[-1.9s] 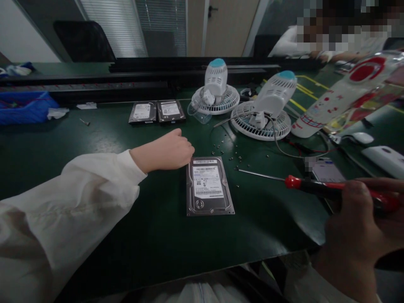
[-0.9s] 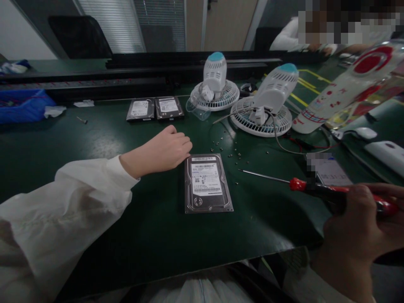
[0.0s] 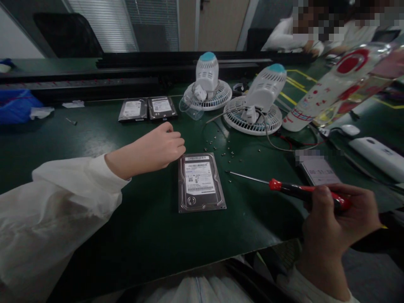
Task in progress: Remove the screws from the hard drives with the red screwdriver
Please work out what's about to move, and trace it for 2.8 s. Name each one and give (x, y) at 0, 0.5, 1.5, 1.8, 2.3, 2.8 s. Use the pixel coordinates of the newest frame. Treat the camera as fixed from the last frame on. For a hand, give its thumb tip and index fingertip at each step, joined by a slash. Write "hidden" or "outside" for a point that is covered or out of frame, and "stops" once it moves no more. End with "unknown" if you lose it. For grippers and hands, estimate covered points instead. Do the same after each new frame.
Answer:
red and black screwdriver: (293, 189) (262, 187) (260, 186) stops
left hand: (173, 152)/(175, 158) (184, 153)/(172, 158) (182, 153)/(177, 155) (202, 146)/(198, 148) (202, 130)/(202, 129) (159, 181)/(173, 183)
right hand: (315, 186)/(320, 190) (272, 190)/(277, 188) (269, 189)/(273, 190) (269, 189)/(273, 190) (270, 188)/(276, 187) (219, 191)/(216, 187)

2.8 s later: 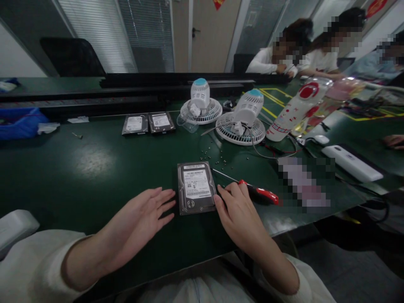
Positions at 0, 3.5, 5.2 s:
hard drive with white label: (196, 187) (103, 123) (106, 125)
hard drive with white label: (162, 123) (162, 123) (160, 140)
left hand: (163, 188)/(174, 189) (139, 119)/(128, 107) (165, 147)/(166, 137)
right hand: (214, 195)/(212, 192) (181, 213)/(171, 203) (193, 196)/(189, 177)

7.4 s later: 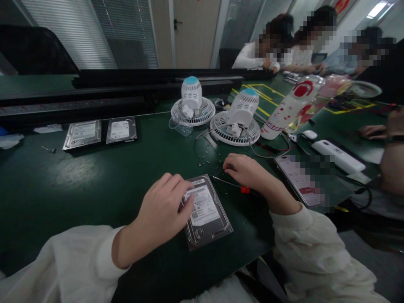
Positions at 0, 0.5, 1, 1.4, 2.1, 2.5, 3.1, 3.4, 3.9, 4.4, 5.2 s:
red and black screwdriver: (245, 189) (245, 189) (245, 189) (245, 189) (245, 189) (245, 189) (245, 189) (245, 189) (253, 191) (265, 173) (201, 123)
left hand: (189, 193)/(191, 192) (168, 189)/(177, 184) (166, 186)/(176, 182) (166, 185)/(176, 185) (165, 184)/(177, 186) (165, 184)/(177, 186) (164, 185)/(176, 183) (167, 185)/(176, 182) (178, 186)/(177, 184) (177, 185)/(177, 184) (180, 191)/(177, 184)
right hand: (221, 173)/(223, 165) (222, 173)/(224, 166) (218, 165)/(221, 163) (179, 177)/(183, 176) (169, 181)/(173, 180) (170, 181)/(173, 180) (172, 180)/(174, 181) (191, 165)/(192, 166) (252, 198)/(262, 190) (270, 179)/(277, 173) (186, 87)/(199, 72)

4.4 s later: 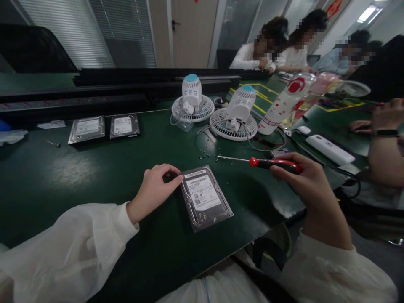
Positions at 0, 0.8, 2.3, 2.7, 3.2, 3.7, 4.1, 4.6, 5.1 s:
red and black screwdriver: (263, 163) (200, 112) (181, 128) (179, 129) (176, 136) (181, 132) (185, 131) (183, 132) (189, 134)
right hand: (267, 167)/(273, 162) (192, 78)/(204, 65) (169, 113)/(172, 97) (165, 116)/(172, 98) (168, 130)/(161, 111) (171, 120)/(170, 106) (179, 116)/(173, 105) (179, 124)/(170, 103) (185, 115)/(176, 109)

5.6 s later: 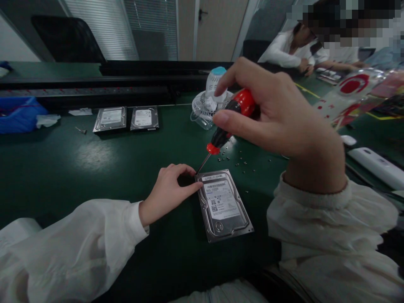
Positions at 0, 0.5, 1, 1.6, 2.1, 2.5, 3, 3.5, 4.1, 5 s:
red and black screwdriver: (222, 135) (220, 136) (213, 135) (215, 133) (219, 138) (217, 136) (222, 138) (221, 138) (216, 139) (216, 140)
right hand: (220, 118)/(217, 97) (219, 123)/(223, 98) (213, 121)/(209, 105) (214, 112)/(199, 86) (212, 111)/(212, 108) (216, 117)/(201, 96) (215, 113)/(208, 106) (218, 116)/(216, 114) (213, 120)/(212, 110) (216, 128)/(213, 113)

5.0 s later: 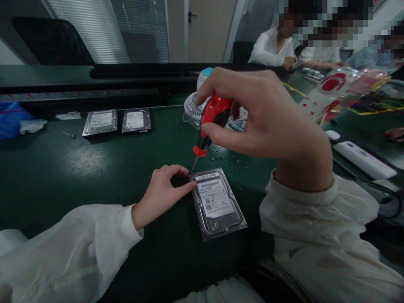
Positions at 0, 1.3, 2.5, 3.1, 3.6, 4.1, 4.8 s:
right hand: (202, 127)/(200, 113) (202, 122)/(191, 104) (200, 126)/(191, 104) (203, 127)/(192, 118) (201, 122)/(188, 111) (197, 127)/(186, 110) (201, 129)/(180, 102)

